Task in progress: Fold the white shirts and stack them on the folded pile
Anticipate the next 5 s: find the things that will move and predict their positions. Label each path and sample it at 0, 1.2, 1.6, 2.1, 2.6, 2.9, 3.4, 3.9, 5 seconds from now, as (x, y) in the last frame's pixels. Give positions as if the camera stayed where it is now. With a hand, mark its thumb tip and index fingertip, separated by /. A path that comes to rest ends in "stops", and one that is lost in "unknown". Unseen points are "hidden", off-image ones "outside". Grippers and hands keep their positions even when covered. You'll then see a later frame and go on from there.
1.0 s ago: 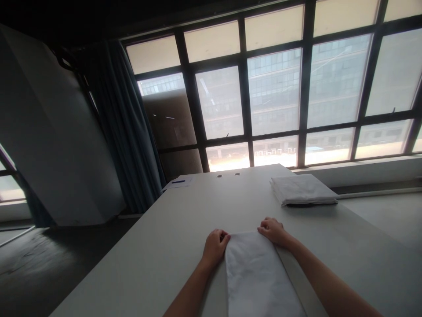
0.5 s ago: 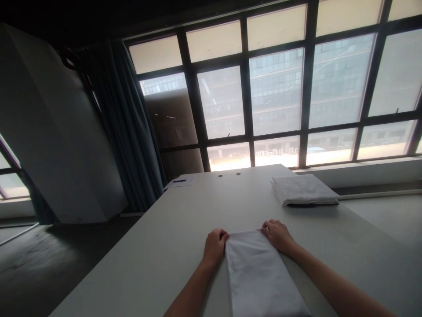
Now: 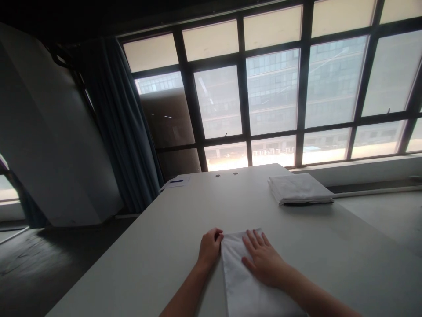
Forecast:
white shirt: (252, 273) (229, 231) (228, 229) (231, 230) (234, 230) (234, 229) (248, 261) (250, 259) (243, 231)
left hand: (221, 235)/(224, 233) (244, 264)/(245, 256) (235, 255)/(241, 253) (238, 261)/(240, 260) (244, 255)/(241, 235) (243, 257)/(235, 235) (258, 282)/(251, 256) (267, 299)/(274, 284) (223, 247)/(232, 237)
right hand: (245, 254)/(243, 236) (262, 243)/(255, 233) (259, 236)/(251, 234) (261, 241)/(259, 245) (247, 248)/(239, 234) (246, 251)/(241, 237) (251, 250)/(245, 241) (264, 229)/(260, 221) (259, 256)/(249, 240)

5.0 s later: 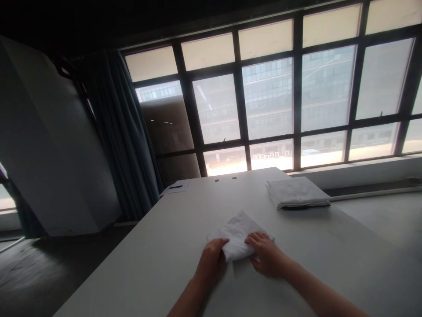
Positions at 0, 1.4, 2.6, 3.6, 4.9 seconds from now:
white shirt: (240, 236) (248, 262) (255, 256) (250, 259) (250, 239)
left hand: (221, 253)/(229, 242) (232, 255)/(228, 241) (219, 245)/(220, 249) (245, 275)/(240, 245) (229, 266)/(239, 260)
right hand: (257, 261)/(246, 245) (251, 244)/(249, 233) (230, 284)/(231, 283) (253, 239)/(253, 228) (249, 268)/(245, 259)

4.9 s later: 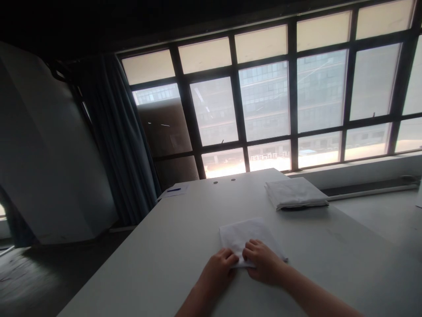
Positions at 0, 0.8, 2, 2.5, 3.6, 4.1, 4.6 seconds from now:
white shirt: (251, 241) (249, 238) (242, 236) (243, 235) (322, 234) (297, 184) (299, 189)
left hand: (229, 270)/(239, 264) (227, 254)/(232, 250) (231, 256)/(234, 250) (227, 255)/(230, 250) (221, 249)/(223, 249) (223, 249)/(225, 250) (228, 254)/(230, 243)
right hand: (250, 272)/(245, 262) (252, 257)/(245, 251) (252, 250)/(241, 241) (249, 249)/(242, 246) (303, 201)/(308, 204) (299, 188)/(300, 190) (293, 212)/(296, 202)

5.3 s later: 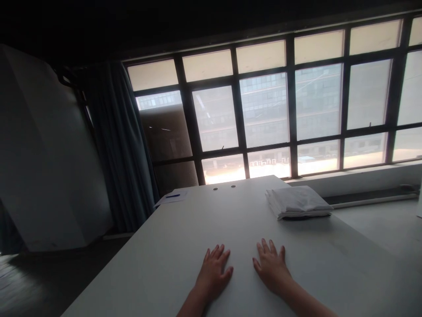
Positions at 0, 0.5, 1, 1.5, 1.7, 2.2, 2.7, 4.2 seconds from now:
left hand: (231, 267)/(230, 250) (231, 267)/(230, 251) (231, 267)/(230, 251) (237, 269)/(230, 250) (243, 265)/(231, 249) (244, 264)/(232, 249) unknown

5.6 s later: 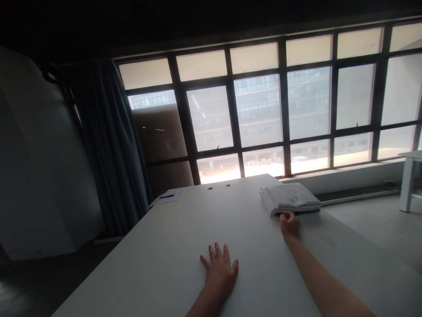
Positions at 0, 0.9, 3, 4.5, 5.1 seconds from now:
white shirt: (291, 194) (291, 194) (255, 267) (250, 256) (235, 271)
pile of folded white shirts: (290, 204) (290, 204) (255, 283) hidden hidden

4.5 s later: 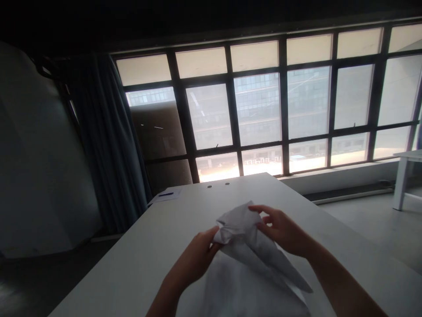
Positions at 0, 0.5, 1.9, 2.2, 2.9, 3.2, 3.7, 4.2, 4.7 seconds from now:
white shirt: (251, 251) (236, 266) (262, 267) (259, 268) (260, 268) (260, 269) (260, 270) (260, 270) (252, 265)
left hand: (225, 240)/(227, 243) (188, 221)/(185, 214) (223, 259)/(230, 249) (225, 242)/(229, 244) (232, 262)/(231, 265) (238, 259)/(239, 262) (237, 260)/(239, 261) (234, 256)/(232, 253) (212, 221)/(207, 219)
right hand: (257, 225)/(250, 209) (271, 214)/(269, 212) unknown

